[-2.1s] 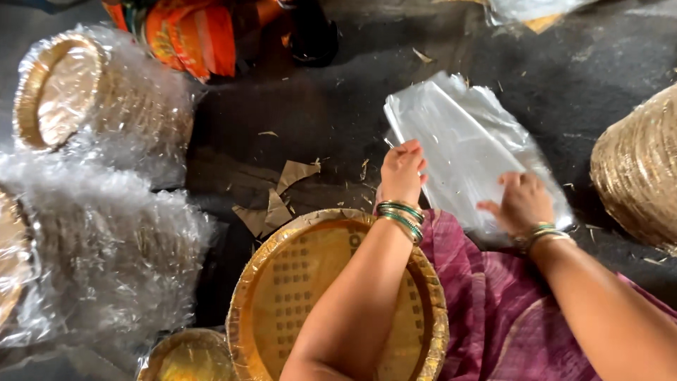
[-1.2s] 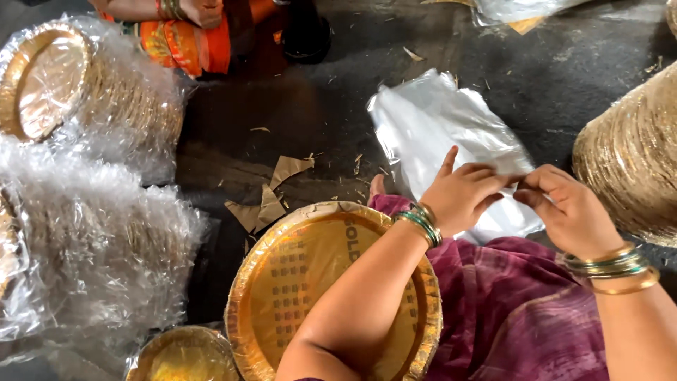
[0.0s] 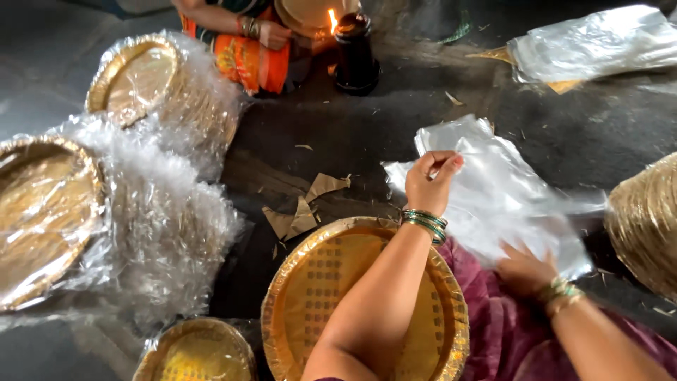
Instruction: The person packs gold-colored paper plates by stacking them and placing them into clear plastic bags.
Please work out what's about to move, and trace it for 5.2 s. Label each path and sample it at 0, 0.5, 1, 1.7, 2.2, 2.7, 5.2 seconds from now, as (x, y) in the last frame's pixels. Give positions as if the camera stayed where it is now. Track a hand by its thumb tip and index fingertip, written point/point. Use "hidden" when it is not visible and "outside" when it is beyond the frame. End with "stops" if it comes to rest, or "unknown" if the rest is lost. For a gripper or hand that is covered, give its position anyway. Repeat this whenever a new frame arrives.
stack of plain gold paper plates: (364, 307) (364, 307) (364, 307) (364, 307) (364, 307) (364, 307) (372, 275)
clear plastic bag: (502, 212) (527, 218) (504, 221) (544, 232) (527, 234) (540, 234) (367, 274)
left hand: (460, 162)/(458, 161) (510, 208)/(495, 210) (455, 166)/(455, 161) (551, 220)/(543, 225) (564, 240)/(556, 244) (533, 212)/(540, 203) (332, 250)/(324, 243)
right hand: (498, 269)/(504, 269) (532, 226)/(545, 219) (497, 274)/(506, 274) (581, 225)/(573, 238) unknown

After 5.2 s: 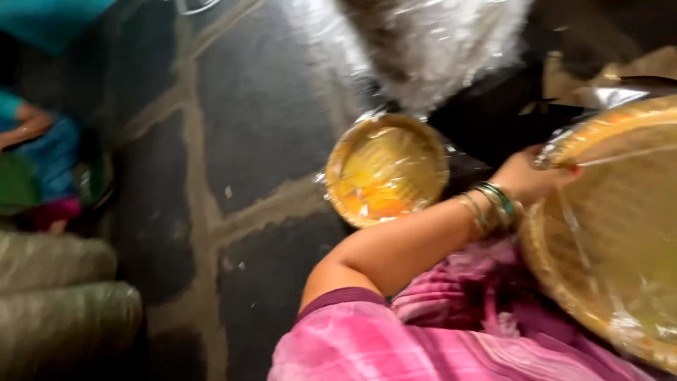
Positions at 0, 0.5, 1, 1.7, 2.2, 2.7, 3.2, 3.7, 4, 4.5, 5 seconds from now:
stack of plain gold paper plates: (629, 228) (375, 176) (377, 167) hidden hidden hidden hidden hidden hidden hidden hidden
clear plastic bag: (624, 222) (382, 180) (380, 169) hidden hidden hidden hidden hidden hidden hidden hidden
left hand: (577, 172)/(564, 159) (337, 202)/(326, 197) (465, 161)/(457, 128) outside outside outside outside outside outside outside outside

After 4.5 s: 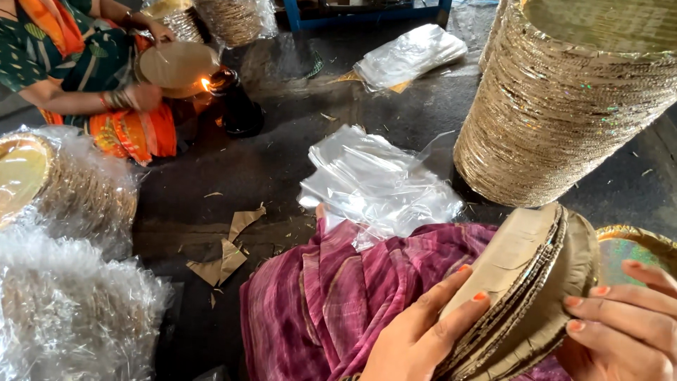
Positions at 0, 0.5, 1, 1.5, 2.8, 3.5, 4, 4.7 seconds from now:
stack of striped holographic gold plates: (518, 296) (522, 293) (523, 297) (526, 295) (522, 294) (420, 252) (426, 255) (425, 263)
holographic gold paper plate: (605, 21) (605, 21) (605, 21) (605, 21) (605, 21) outside outside outside
left hand: (461, 339)/(485, 306) (458, 334)/(485, 304) (461, 338)/(487, 309) (460, 337)/(487, 308) (453, 331)/(477, 300) (342, 254)/(334, 227) (344, 255)/(342, 229) (340, 259)/(340, 233)
right hand: (558, 326)/(588, 327) (546, 316)/(548, 289) (547, 317)/(561, 310) (557, 316)/(547, 292) (541, 313)/(546, 272) (599, 50)/(615, 18) (608, 40)/(603, 13) (652, 26)/(629, 10)

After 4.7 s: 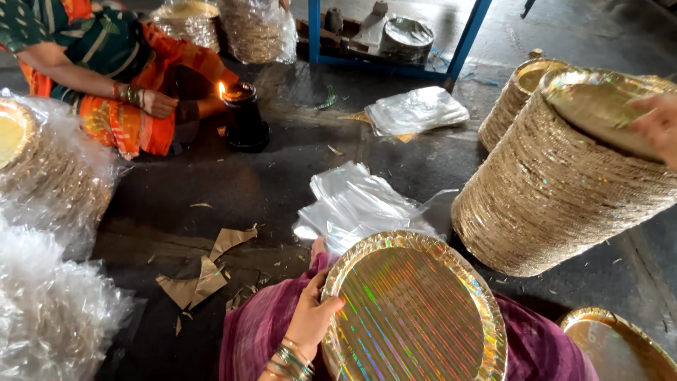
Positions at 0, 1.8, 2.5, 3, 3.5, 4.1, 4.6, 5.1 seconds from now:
stack of striped holographic gold plates: (415, 317) (255, 333) (281, 359) (288, 351) (254, 357) (314, 300) (299, 339) (346, 341)
plain gold paper plate: (619, 351) (554, 358) hidden hidden (360, 323) hidden hidden hidden
left hand: (341, 300)/(342, 272) (191, 278)/(200, 252) (234, 282)/(223, 267) (79, 328)/(53, 303) (65, 345)/(50, 317) (184, 294)/(172, 273) (194, 316)/(174, 299) (289, 362)/(256, 285)
right hand: (636, 148)/(619, 130) (533, 363)/(529, 364) unknown

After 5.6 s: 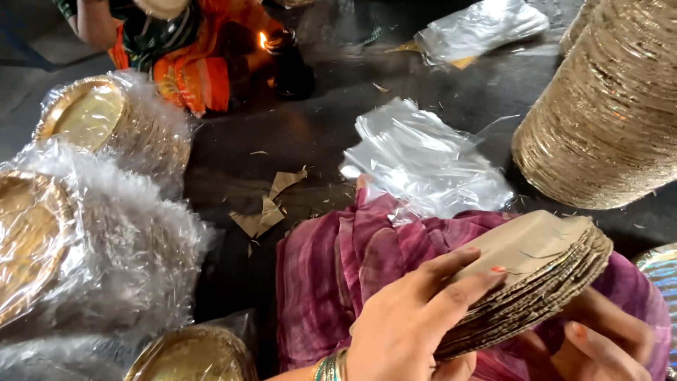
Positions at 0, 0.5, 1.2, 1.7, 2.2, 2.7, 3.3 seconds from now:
stack of striped holographic gold plates: (518, 284) (500, 276) (497, 269) (496, 268) (498, 271) stops
left hand: (464, 355)/(496, 272) (459, 344)/(459, 267) (475, 362)/(443, 252) (469, 361)/(438, 256) (468, 363)/(439, 256) (468, 368)/(437, 258) (472, 376)/(443, 264)
right hand: (515, 317)/(573, 291) (578, 302)/(601, 291) (540, 305)/(554, 299) (532, 304)/(556, 300) (533, 296)/(541, 291) (541, 299)/(537, 288) (550, 281)/(531, 274)

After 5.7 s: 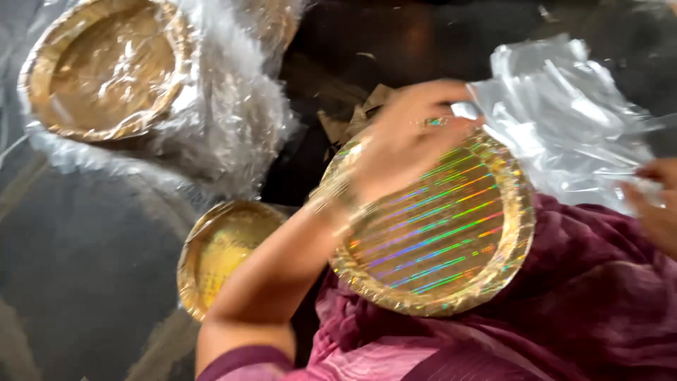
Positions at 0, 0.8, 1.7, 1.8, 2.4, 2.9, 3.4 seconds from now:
clear plastic bag: (566, 143) (638, 196) outside outside (660, 187) (652, 199) (664, 179)
left hand: (467, 129)/(470, 98) (618, 168)/(623, 165) (672, 163)/outside outside (670, 211)/outside (643, 195)/(634, 189) (623, 136)/(650, 101)

